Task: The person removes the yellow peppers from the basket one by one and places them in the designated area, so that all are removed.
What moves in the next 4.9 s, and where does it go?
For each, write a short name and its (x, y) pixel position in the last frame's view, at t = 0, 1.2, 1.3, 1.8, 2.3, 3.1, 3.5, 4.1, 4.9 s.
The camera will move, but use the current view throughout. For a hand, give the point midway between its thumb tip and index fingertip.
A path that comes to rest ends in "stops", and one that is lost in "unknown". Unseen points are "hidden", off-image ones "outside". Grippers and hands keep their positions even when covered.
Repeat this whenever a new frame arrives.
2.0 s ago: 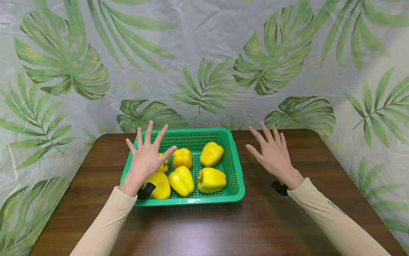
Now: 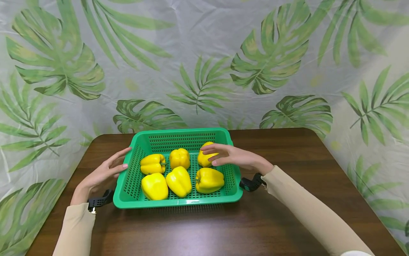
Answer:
yellow bell pepper: (210, 180) (210, 180) (210, 180) (208, 184) (206, 180) (206, 166) (209, 158) (217, 150) (233, 142)
right hand: (209, 156) (205, 170) (205, 171) (204, 177) (204, 172) (208, 157) (213, 148) (223, 139) (242, 132)

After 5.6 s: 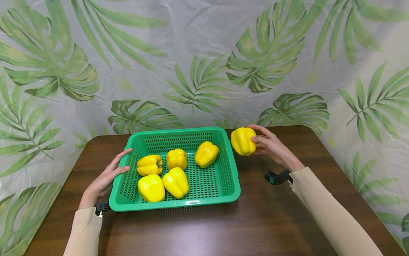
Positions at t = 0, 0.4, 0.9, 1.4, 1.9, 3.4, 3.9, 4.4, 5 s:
yellow bell pepper: (243, 142) (247, 144) (248, 149) (248, 152) stops
right hand: (252, 132) (254, 135) (255, 141) (255, 144) (254, 144) (261, 137) (246, 135) (228, 138) (208, 144)

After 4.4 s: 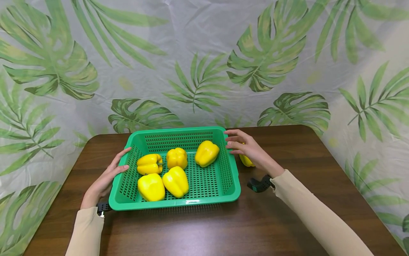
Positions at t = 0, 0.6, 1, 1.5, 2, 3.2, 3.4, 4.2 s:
yellow bell pepper: (175, 182) (175, 182) (175, 182) (175, 182) (175, 182) (176, 182) (177, 181) (181, 174)
right hand: (229, 138) (208, 143) (199, 149) (189, 155) (182, 165) (179, 175) (180, 173) (185, 165)

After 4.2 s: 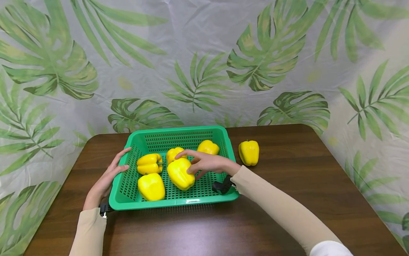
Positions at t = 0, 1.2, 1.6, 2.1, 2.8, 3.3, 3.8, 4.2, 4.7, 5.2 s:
yellow bell pepper: (181, 174) (201, 161) (209, 157) (220, 150) (233, 147) (244, 146) (252, 146) (262, 146) (268, 146) (271, 145)
right hand: (185, 164) (206, 151) (214, 148) (225, 141) (240, 138) (249, 138) (258, 139) (268, 138) (275, 139) (277, 138)

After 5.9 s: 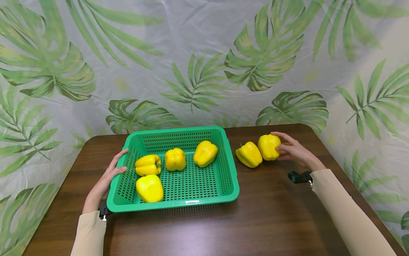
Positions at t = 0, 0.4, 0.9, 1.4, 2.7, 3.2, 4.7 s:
right hand: (275, 140) (273, 143) (271, 145) (272, 144) (265, 136) (250, 137) (202, 148)

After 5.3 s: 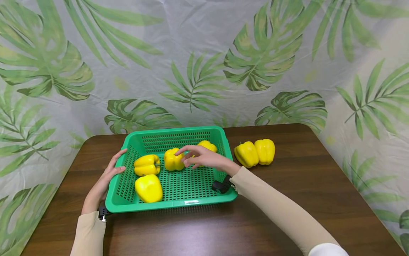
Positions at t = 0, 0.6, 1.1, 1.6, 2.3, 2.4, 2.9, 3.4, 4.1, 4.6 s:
yellow bell pepper: (148, 188) (148, 188) (148, 188) (148, 188) (147, 189) (149, 188) (152, 186) (158, 182) (172, 174) (184, 167)
right hand: (183, 158) (169, 170) (159, 178) (153, 182) (152, 183) (152, 182) (157, 179) (163, 174) (176, 165) (188, 158)

